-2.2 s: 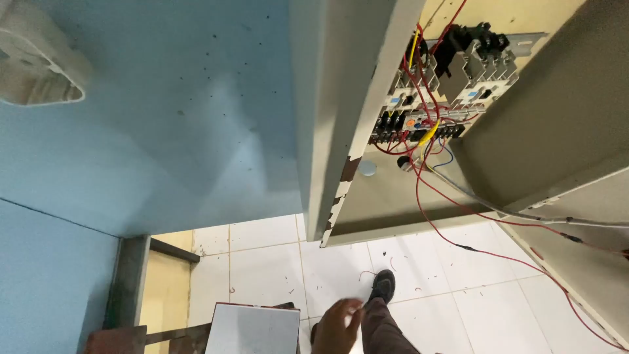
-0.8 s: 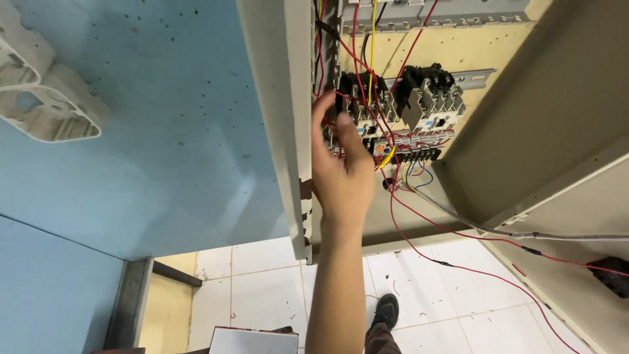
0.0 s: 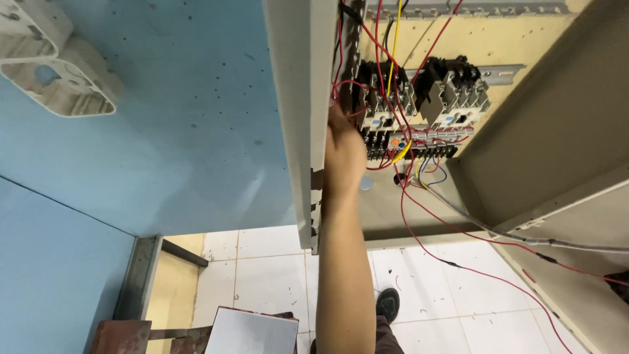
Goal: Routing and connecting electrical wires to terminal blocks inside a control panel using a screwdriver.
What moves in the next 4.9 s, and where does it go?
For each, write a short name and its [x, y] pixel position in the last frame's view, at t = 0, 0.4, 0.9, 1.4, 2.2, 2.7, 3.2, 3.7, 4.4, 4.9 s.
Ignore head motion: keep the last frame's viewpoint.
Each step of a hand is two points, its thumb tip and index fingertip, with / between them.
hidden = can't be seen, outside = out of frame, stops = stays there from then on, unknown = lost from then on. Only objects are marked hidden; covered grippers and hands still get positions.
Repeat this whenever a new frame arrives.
green and black screwdriver: hidden hidden outside outside outside outside outside outside outside [448, 329]
long thin red wire: [334, 98] [335, 143] [327, 144] [320, 144] [318, 140] [326, 144] [321, 145] [334, 146] [322, 144] [327, 144]
left hand: [353, 110]/[342, 47] [324, 135]/[316, 100] [325, 142]/[319, 121] [330, 153]/[319, 141] [359, 148]/[309, 138] [369, 142]/[317, 141] [369, 157]/[367, 145] [390, 150]/[387, 170] [372, 158]/[383, 150] [369, 168]/[374, 165]
right hand: [319, 121]/[318, 106] [309, 149]/[309, 148] [310, 165]/[318, 140] outside outside outside outside outside outside outside/[461, 343]

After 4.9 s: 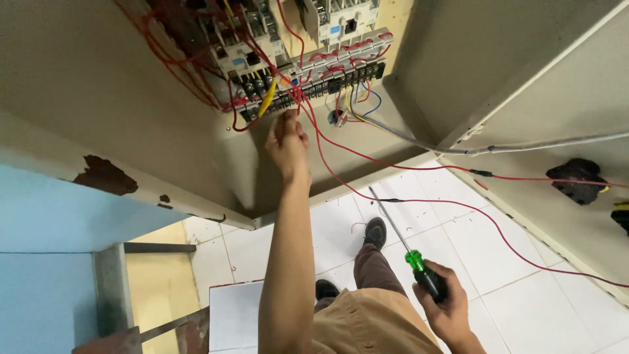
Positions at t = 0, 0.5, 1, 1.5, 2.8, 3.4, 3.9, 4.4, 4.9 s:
green and black screwdriver: [412, 256] [441, 250] [399, 181] [408, 161] [391, 154] [398, 149] [392, 155] [394, 154] [397, 153]
left hand: [293, 118]/[297, 114] [356, 88]/[352, 69] [342, 89]/[349, 72] [368, 100]/[366, 104] [368, 85]/[379, 89] [375, 77]/[382, 82] [375, 83]/[381, 81] [383, 97]/[385, 100] [374, 93]/[385, 89]
right hand: [417, 286]/[425, 265] [443, 287]/[456, 266] [411, 209]/[421, 197] [411, 191]/[428, 180] [400, 192]/[419, 193] [409, 191]/[407, 193] [412, 198]/[436, 188] [387, 225]/[432, 227] [416, 188]/[410, 193]

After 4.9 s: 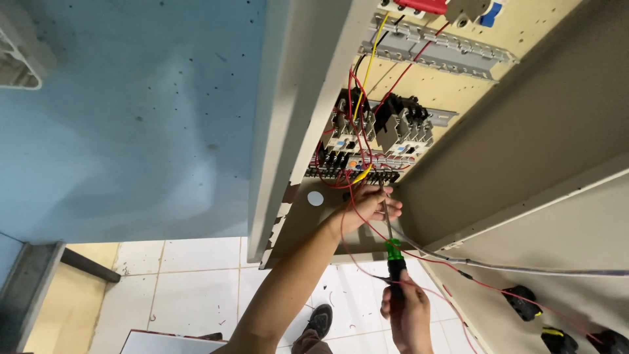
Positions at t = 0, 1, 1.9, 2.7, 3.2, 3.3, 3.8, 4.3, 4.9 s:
green and black screwdriver: [392, 244] [395, 244] [392, 242] [389, 243] [388, 248] [389, 248] [390, 251] [384, 255] [387, 267]
left hand: [386, 192]/[393, 192] [387, 196]/[386, 202] [378, 179]/[370, 161] [369, 180]/[369, 179] [361, 168]/[363, 175] [354, 176]/[353, 178] [307, 177]/[301, 157] [295, 165]/[300, 166] [272, 182]/[289, 182]
right hand: [403, 278]/[397, 281] [395, 277]/[426, 265] [397, 269]/[412, 259] [384, 269]/[397, 256] [395, 274]/[402, 266] [396, 275]/[403, 267] [400, 278]/[406, 268] [393, 284]/[401, 273] [398, 295]/[401, 285]

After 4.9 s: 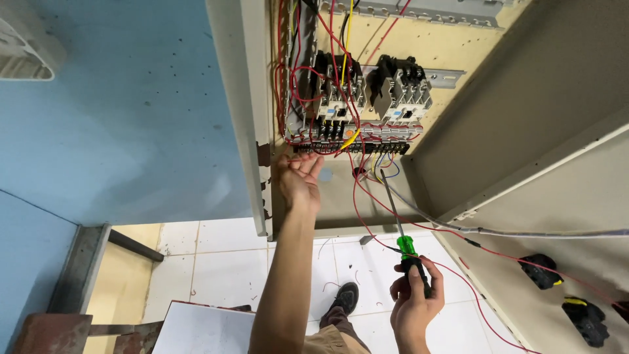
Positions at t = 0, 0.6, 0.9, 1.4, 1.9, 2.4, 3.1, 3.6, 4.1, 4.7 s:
green and black screwdriver: [404, 241] [390, 246] [394, 247] [399, 255] [394, 254] [391, 255] [389, 262] [393, 267] [404, 274] [408, 277]
long thin red wire: [289, 148] [308, 165] [313, 160] [306, 160] [304, 167] [298, 164] [296, 160] [300, 199] [286, 180] [299, 153]
left hand: [285, 160]/[301, 159] [303, 149]/[315, 155] [303, 159]/[321, 157] [304, 167]/[295, 152] [296, 171]/[299, 152] [296, 164]/[308, 168] [317, 153]/[311, 149] [294, 195]/[305, 203] [286, 186]/[289, 176] [308, 150]/[308, 146]
right hand: [415, 269]/[419, 259] [402, 273]/[407, 262] [408, 274]/[412, 263] [411, 281]/[416, 271] [407, 281]/[412, 270] [404, 283]/[409, 271] [404, 291]/[406, 277] [406, 296]/[408, 282] [417, 305]/[419, 291] [420, 306]/[423, 293]

